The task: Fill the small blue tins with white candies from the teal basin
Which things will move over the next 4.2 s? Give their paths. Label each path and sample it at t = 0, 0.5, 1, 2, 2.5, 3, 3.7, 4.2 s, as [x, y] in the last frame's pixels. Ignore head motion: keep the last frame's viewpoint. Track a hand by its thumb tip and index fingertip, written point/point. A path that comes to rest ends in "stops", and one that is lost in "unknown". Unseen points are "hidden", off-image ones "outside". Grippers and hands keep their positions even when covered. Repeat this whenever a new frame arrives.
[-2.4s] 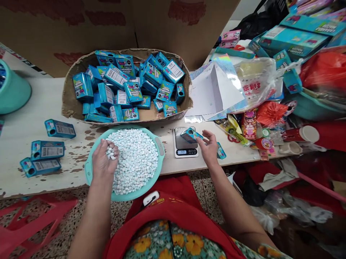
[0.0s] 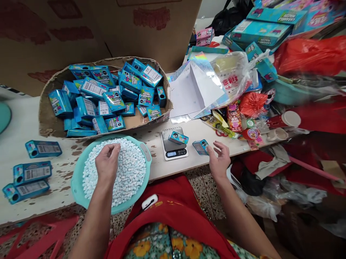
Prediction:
small blue tin: [178, 137] [178, 137] [178, 137] [122, 162] [81, 165] [64, 169] [48, 173] [48, 173]
small blue tin: [202, 147] [202, 147] [202, 147] [202, 147] [202, 147] [201, 145] [174, 140] [166, 138]
left hand: [120, 146]/[119, 146] [128, 140]/[128, 140] [146, 135]/[146, 135] [98, 169]/[98, 161] [72, 180]/[57, 168] unknown
right hand: [210, 147]/[214, 143] [217, 149]/[219, 146] [190, 146]/[199, 136] [110, 175]/[111, 163] [137, 164]/[146, 142] [197, 147]/[205, 143] [193, 141]/[199, 135] [161, 147]/[166, 138]

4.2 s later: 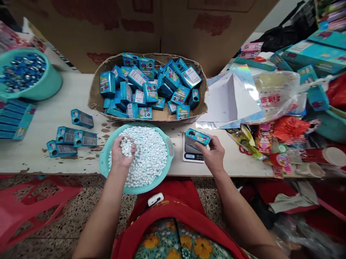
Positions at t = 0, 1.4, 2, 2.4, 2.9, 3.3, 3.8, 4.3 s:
small blue tin: [198, 137] [147, 152] [199, 139] stops
small blue tin: [132, 110] [132, 110] [131, 111] [130, 107] [147, 140] [169, 173] [164, 168] [153, 156]
left hand: [125, 137]/[127, 140] [119, 126]/[122, 135] [136, 109]/[128, 103] [136, 106]/[129, 98] [136, 137]/[138, 134] [139, 153]/[139, 150] [140, 145]/[133, 142] [121, 142]/[122, 144]
right hand: [194, 143]/[199, 136] [147, 158]/[149, 147] [199, 143]/[206, 138] [205, 143]/[222, 135] [167, 151]/[177, 132] [165, 182]/[169, 168] [159, 177]/[166, 165] [140, 165]/[145, 154]

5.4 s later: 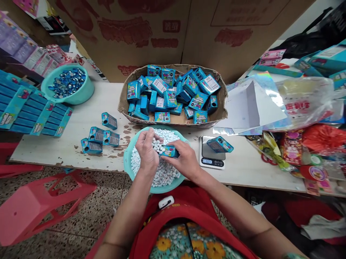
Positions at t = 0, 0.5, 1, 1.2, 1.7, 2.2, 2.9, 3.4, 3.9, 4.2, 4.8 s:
small blue tin: [169, 151] [169, 151] [172, 148] [180, 148] [184, 149] [168, 155] [169, 153] [170, 153] [178, 152] [175, 153] [179, 152]
left hand: [153, 129]/[154, 137] [157, 126]/[157, 131] [135, 126]/[148, 125] [159, 132]/[160, 130] [164, 143]/[162, 145] [151, 133]/[154, 139] [157, 129]/[157, 133] [164, 128]/[162, 133] [151, 133]/[153, 138] [155, 130]/[160, 139] [172, 127]/[171, 136]
right hand: [161, 158]/[165, 147] [163, 155]/[168, 145] [170, 155]/[174, 142] [178, 155]/[183, 142] [180, 154]/[185, 144] [165, 159]/[167, 151] [167, 156]/[169, 148] [167, 156]/[169, 147] [177, 158]/[181, 147] [177, 159]/[180, 148] [182, 157]/[185, 146]

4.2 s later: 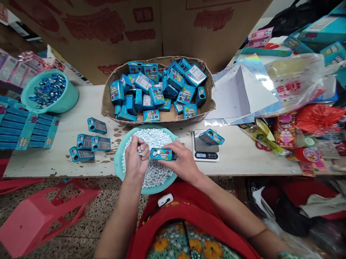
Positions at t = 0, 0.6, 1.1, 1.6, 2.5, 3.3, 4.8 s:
small blue tin: [211, 137] [211, 137] [212, 136] [211, 137] [182, 150] [211, 139] [216, 138]
small blue tin: [162, 154] [164, 153] [250, 161] [240, 152] stops
left hand: [134, 134]/[140, 142] [147, 130]/[148, 138] [206, 136]/[205, 130] [213, 140]/[211, 140] [160, 132]/[170, 141] [157, 130]/[161, 130] [211, 140]/[209, 140]
right hand: [160, 161]/[162, 149] [165, 159]/[167, 147] [254, 159]/[260, 154] [244, 150]/[262, 147] [177, 156]/[180, 149] [210, 142]/[215, 136] [241, 153]/[256, 145]

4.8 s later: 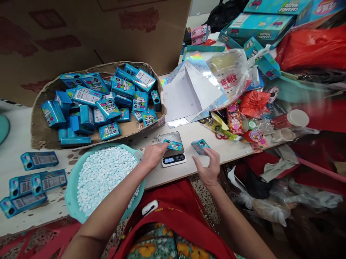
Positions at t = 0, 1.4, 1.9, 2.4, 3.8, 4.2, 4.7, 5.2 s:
small blue tin: [173, 145] [137, 160] [48, 174] [57, 166] [58, 169] stops
small blue tin: [201, 147] [201, 147] [201, 147] [194, 144] [170, 144] [166, 145] [132, 168] [130, 166]
left hand: [167, 150]/[167, 148] [92, 192]/[100, 184] outside [51, 173]/[52, 182] [101, 157]/[103, 162] [106, 152]/[111, 163] [80, 163]/[100, 168] [79, 167]/[97, 166]
right hand: [193, 157]/[203, 147] [113, 187]/[117, 170] [188, 149]/[204, 138] [189, 151]/[196, 144] [191, 149]/[190, 144] [163, 153]/[166, 144] [124, 180]/[127, 167] [123, 178]/[125, 165]

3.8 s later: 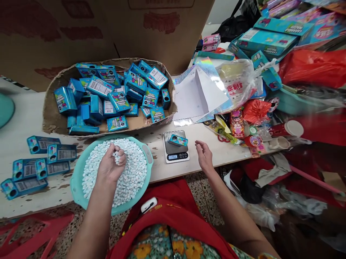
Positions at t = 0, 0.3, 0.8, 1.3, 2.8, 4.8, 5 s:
small blue tin: [178, 140] [175, 140] [145, 156] [144, 155] hidden hidden [176, 145]
left hand: [115, 144]/[118, 149] [123, 139]/[127, 149] [108, 142]/[123, 150] [108, 145]/[122, 148] unknown
right hand: [198, 146]/[196, 142] [173, 146]/[177, 139] [140, 165]/[143, 154] [139, 164]/[142, 152] unknown

